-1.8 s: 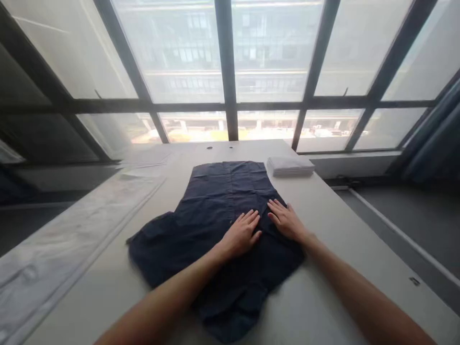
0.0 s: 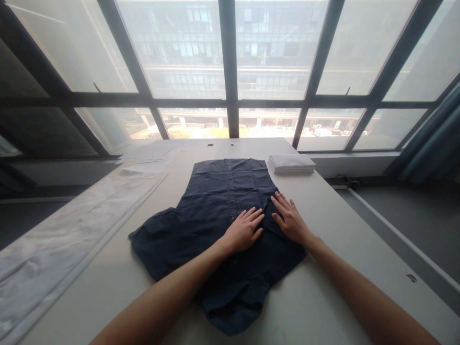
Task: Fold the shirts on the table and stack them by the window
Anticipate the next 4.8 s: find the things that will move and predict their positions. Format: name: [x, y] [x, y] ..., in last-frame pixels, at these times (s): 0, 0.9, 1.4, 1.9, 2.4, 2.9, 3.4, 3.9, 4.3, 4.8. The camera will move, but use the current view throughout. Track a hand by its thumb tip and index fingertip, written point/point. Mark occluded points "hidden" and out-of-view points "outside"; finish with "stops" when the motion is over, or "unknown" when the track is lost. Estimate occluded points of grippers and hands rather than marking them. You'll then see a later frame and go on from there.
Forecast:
left hand: [263, 230]/[267, 216] [263, 230]/[267, 216] [262, 231]/[267, 216] [262, 230]/[265, 212] [261, 229]/[264, 215] [261, 229]/[265, 214] [261, 229]/[264, 214] [261, 223]/[265, 212] [230, 209]/[234, 201] [147, 228]/[140, 233]

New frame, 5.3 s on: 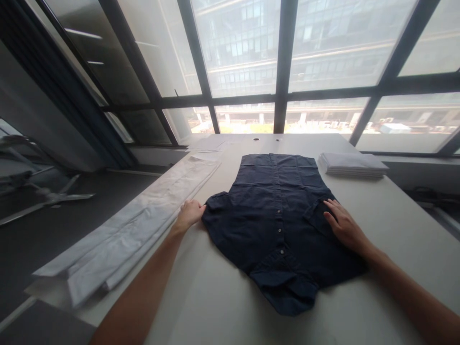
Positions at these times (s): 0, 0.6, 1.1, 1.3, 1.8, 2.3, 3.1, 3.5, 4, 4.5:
right hand: [326, 213]/[323, 201] [325, 212]/[322, 202] [325, 212]/[321, 203] [325, 212]/[321, 203] [325, 212]/[321, 203] [323, 213]/[319, 203] [310, 219]/[308, 204] [311, 217]/[311, 201] [319, 212]/[319, 199] [319, 212]/[321, 199]

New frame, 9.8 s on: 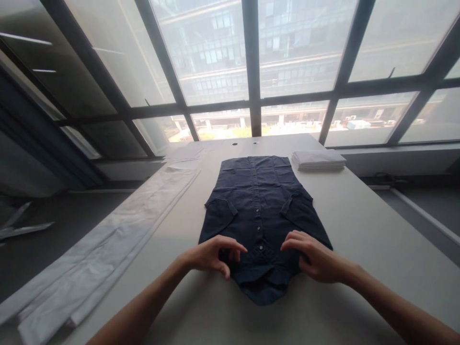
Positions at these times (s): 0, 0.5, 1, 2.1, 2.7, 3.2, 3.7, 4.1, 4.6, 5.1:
navy button-up shirt: [259, 210] [258, 208] [256, 206] [256, 205] [257, 204] [270, 206] [295, 214] [292, 214] [281, 212] [259, 212]
left hand: [235, 280]/[246, 255] [239, 272]/[229, 271] [237, 263]/[226, 262] [245, 277]/[256, 247] [246, 286]/[256, 245] [231, 227]/[240, 216] [230, 182]/[234, 178] [246, 177]/[247, 171] [238, 180]/[239, 174] [206, 203]/[204, 195]
right hand: [303, 260]/[283, 254] [286, 266]/[291, 267] [281, 251]/[286, 255] [272, 273]/[258, 253] [272, 275]/[264, 270] [288, 266]/[295, 276] unknown

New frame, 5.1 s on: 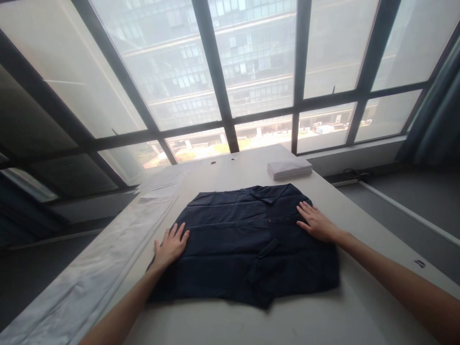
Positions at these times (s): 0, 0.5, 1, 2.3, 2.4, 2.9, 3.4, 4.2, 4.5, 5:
left hand: [187, 232]/[185, 223] [193, 237]/[194, 224] [194, 239]/[195, 226] [163, 296]/[170, 280] [157, 310]/[162, 294] [137, 309]/[148, 295] [142, 262]/[147, 251] [166, 238]/[170, 231] [214, 244]/[223, 234] [207, 250]/[209, 232]
right hand: [298, 222]/[296, 208] [308, 210]/[302, 202] [308, 209]/[304, 199] [323, 289]/[309, 269] [325, 294]/[311, 274] [326, 285]/[322, 286] [318, 252]/[314, 251] [298, 220]/[296, 216] [282, 235]/[276, 227] [272, 257]/[262, 238]

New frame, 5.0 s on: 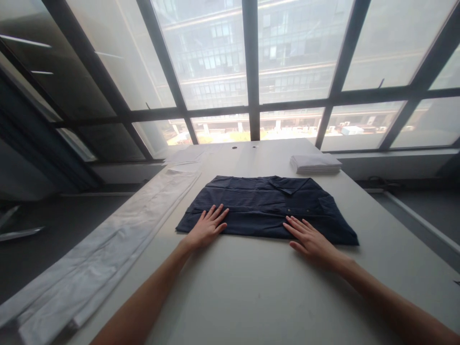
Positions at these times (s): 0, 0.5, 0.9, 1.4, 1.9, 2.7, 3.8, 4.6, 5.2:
left hand: [227, 224]/[229, 209] [248, 230]/[254, 215] [256, 241]/[262, 224] [264, 235]/[269, 219] [278, 232]/[286, 220] [212, 220]/[215, 208] [224, 227]/[229, 215] [206, 216]/[208, 210] [201, 231]/[204, 227]
right hand: [290, 242]/[282, 223] [290, 241]/[282, 223] [318, 208]/[301, 209] [333, 206]/[321, 204] [295, 235]/[287, 217] [292, 243]/[283, 225] [294, 233]/[285, 220] [301, 227]/[300, 231] [310, 227]/[311, 234]

